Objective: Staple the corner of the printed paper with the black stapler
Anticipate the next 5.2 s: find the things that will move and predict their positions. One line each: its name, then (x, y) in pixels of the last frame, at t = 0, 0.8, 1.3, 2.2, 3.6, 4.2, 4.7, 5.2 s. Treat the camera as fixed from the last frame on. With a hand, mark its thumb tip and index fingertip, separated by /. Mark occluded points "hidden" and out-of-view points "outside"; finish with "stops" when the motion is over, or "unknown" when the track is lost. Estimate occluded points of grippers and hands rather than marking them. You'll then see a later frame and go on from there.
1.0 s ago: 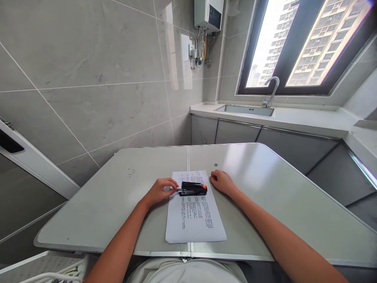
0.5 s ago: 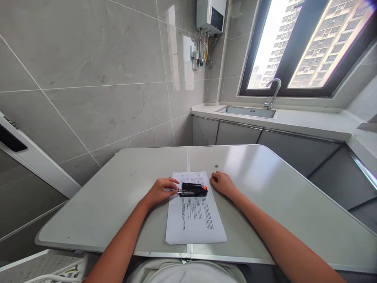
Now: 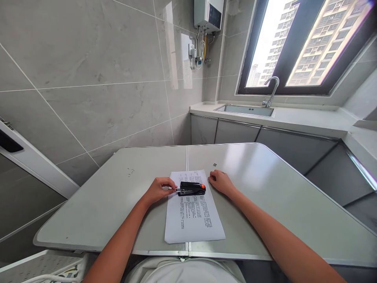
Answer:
black stapler with orange button: (192, 189) (192, 189) (192, 189) (189, 196) (204, 175) (203, 175) (204, 174) (202, 169)
printed white paper sheets: (193, 206) (193, 206) (193, 206) (196, 215) (189, 216) (189, 218) (188, 216) (191, 211)
left hand: (177, 191)/(176, 190) (177, 192)/(177, 190) (175, 194)/(176, 193) (183, 196)/(184, 189) (179, 198)/(185, 190) (179, 198)/(185, 190) (179, 197)/(185, 190) (179, 190)/(184, 187)
right hand: (211, 177)/(213, 182) (211, 178)/(214, 182) (211, 178)/(214, 182) (188, 200)/(182, 192) (204, 176)/(197, 170) (204, 176)/(195, 173) (208, 178)/(199, 168) (206, 174)/(204, 169)

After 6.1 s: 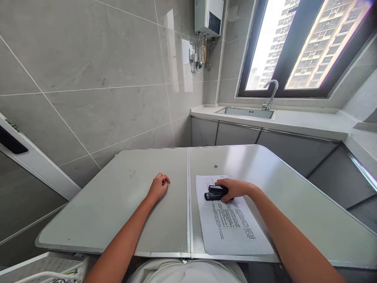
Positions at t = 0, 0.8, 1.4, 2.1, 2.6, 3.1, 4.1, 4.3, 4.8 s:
black stapler with orange button: (217, 193) (220, 193) (220, 193) (220, 193) (217, 194) (196, 198) (161, 194) stops
printed white paper sheets: (227, 214) (228, 213) (228, 213) (228, 213) (227, 214) (206, 218) (160, 216) stops
left hand: (166, 183)/(170, 184) (158, 175)/(159, 174) (158, 176)/(158, 176) (157, 177)/(158, 176) (158, 177)/(158, 176) (158, 176)/(158, 175) (151, 179)/(157, 176) (154, 177)/(157, 174) (156, 177)/(157, 175)
right hand: (224, 202)/(216, 190) (231, 169)/(235, 173) (231, 169)/(235, 173) (231, 170)/(235, 174) (225, 201)/(210, 188) (198, 203)/(190, 194) (204, 167)/(205, 164) (215, 166)/(212, 167) (197, 169)/(194, 169)

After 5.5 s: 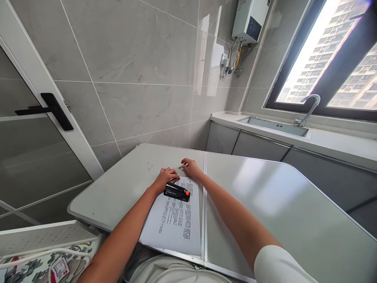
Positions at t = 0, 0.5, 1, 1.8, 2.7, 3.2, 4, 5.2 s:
left hand: (178, 179)/(180, 180) (172, 173)/(174, 175) (166, 168)/(168, 172) (168, 169)/(169, 173) (170, 174)/(174, 174) (172, 176)/(173, 177) (172, 174)/(172, 177) (170, 172)/(170, 174)
right hand: (184, 167)/(181, 165) (253, 180)/(252, 180) (256, 182)/(254, 181) (256, 182)/(254, 181) (256, 182)/(254, 181) (257, 182)/(255, 181) (226, 180)/(226, 184) (194, 196)/(188, 193)

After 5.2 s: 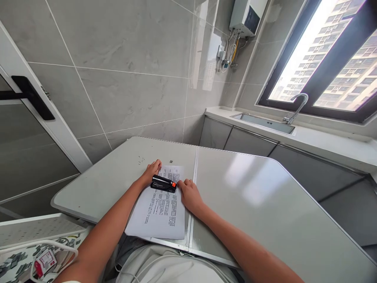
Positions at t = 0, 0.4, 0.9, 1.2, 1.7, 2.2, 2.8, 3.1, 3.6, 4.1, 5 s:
black stapler with orange button: (164, 184) (178, 185) (189, 185) (189, 184) (197, 178) (202, 178) (198, 183) (198, 183) (197, 182) (201, 178) (197, 185)
printed white paper sheets: (161, 203) (178, 203) (191, 204) stops
left hand: (161, 166)/(160, 168) (162, 165)/(162, 163) (168, 172)/(172, 173) (178, 169)/(184, 170) (183, 177)/(190, 178) (189, 190)/(192, 177) (189, 189)/(186, 184) (189, 189)/(186, 184) (189, 189)/(185, 184) (172, 158)/(184, 164) (177, 166)/(180, 164)
right hand: (184, 189)/(177, 187) (197, 185)/(191, 185) (211, 188)/(206, 190) (195, 185)/(194, 178) (202, 183)/(200, 175) (206, 181)/(205, 175) (210, 182)/(206, 180) (210, 184)/(206, 182) (200, 182)/(199, 177) (205, 181)/(201, 176) (199, 189)/(199, 182)

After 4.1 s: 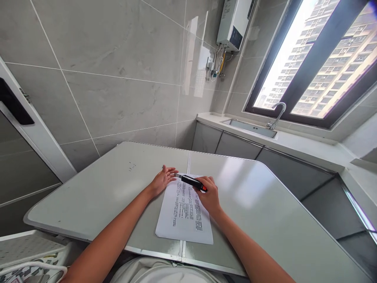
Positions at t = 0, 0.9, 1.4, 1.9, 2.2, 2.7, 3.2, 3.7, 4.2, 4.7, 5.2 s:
black stapler with orange button: (193, 183) (189, 190) (185, 194) (188, 193) (188, 193) (188, 193) (188, 193) (188, 193) (187, 193) (191, 189) (191, 189)
small strip of staples: (163, 167) (163, 167) (163, 167) (163, 167) (163, 167) (163, 169) (162, 170) (162, 172) (168, 179) (175, 187) (170, 185)
small strip of staples: hidden hidden hidden (179, 182) (179, 180) (199, 176) (213, 174) stops
left hand: (165, 164)/(177, 169) (169, 172)/(172, 170) (179, 182)/(180, 176) (179, 184)/(179, 178) (176, 176)/(178, 177) (165, 174)/(168, 170) (165, 173)/(169, 176) (163, 174)/(166, 174) (175, 178)/(173, 178) (181, 190)/(180, 189) (174, 189)/(175, 189)
right hand: (197, 186)/(193, 181) (191, 194)/(192, 187) (183, 196)/(177, 186) (188, 194)/(178, 186) (190, 191)/(180, 184) (217, 183)/(213, 182) (215, 180)/(212, 175) (214, 180)/(210, 177) (187, 197)/(185, 185) (191, 192)/(190, 184) (191, 192)/(190, 184)

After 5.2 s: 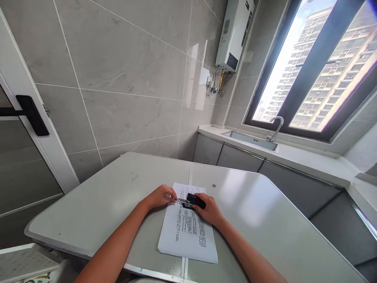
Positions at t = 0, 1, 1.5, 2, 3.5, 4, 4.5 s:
black stapler with orange button: (194, 202) (213, 187) (214, 194) (210, 192) (208, 190) (203, 208) (220, 208)
printed white paper sheets: (188, 222) (191, 220) (190, 222) (188, 232) (189, 232) (198, 239) (220, 237)
left hand: (176, 202)/(178, 202) (183, 205)/(188, 197) (182, 207)/(188, 198) (183, 214)/(189, 205) (182, 210)/(187, 204) (171, 193)/(175, 194) (172, 193)/(175, 194)
right hand: (194, 205)/(193, 196) (212, 189)/(213, 184) (211, 196)/(209, 188) (210, 191)/(205, 186) (209, 193)/(211, 191) (207, 216)/(205, 210) (222, 194)/(224, 199)

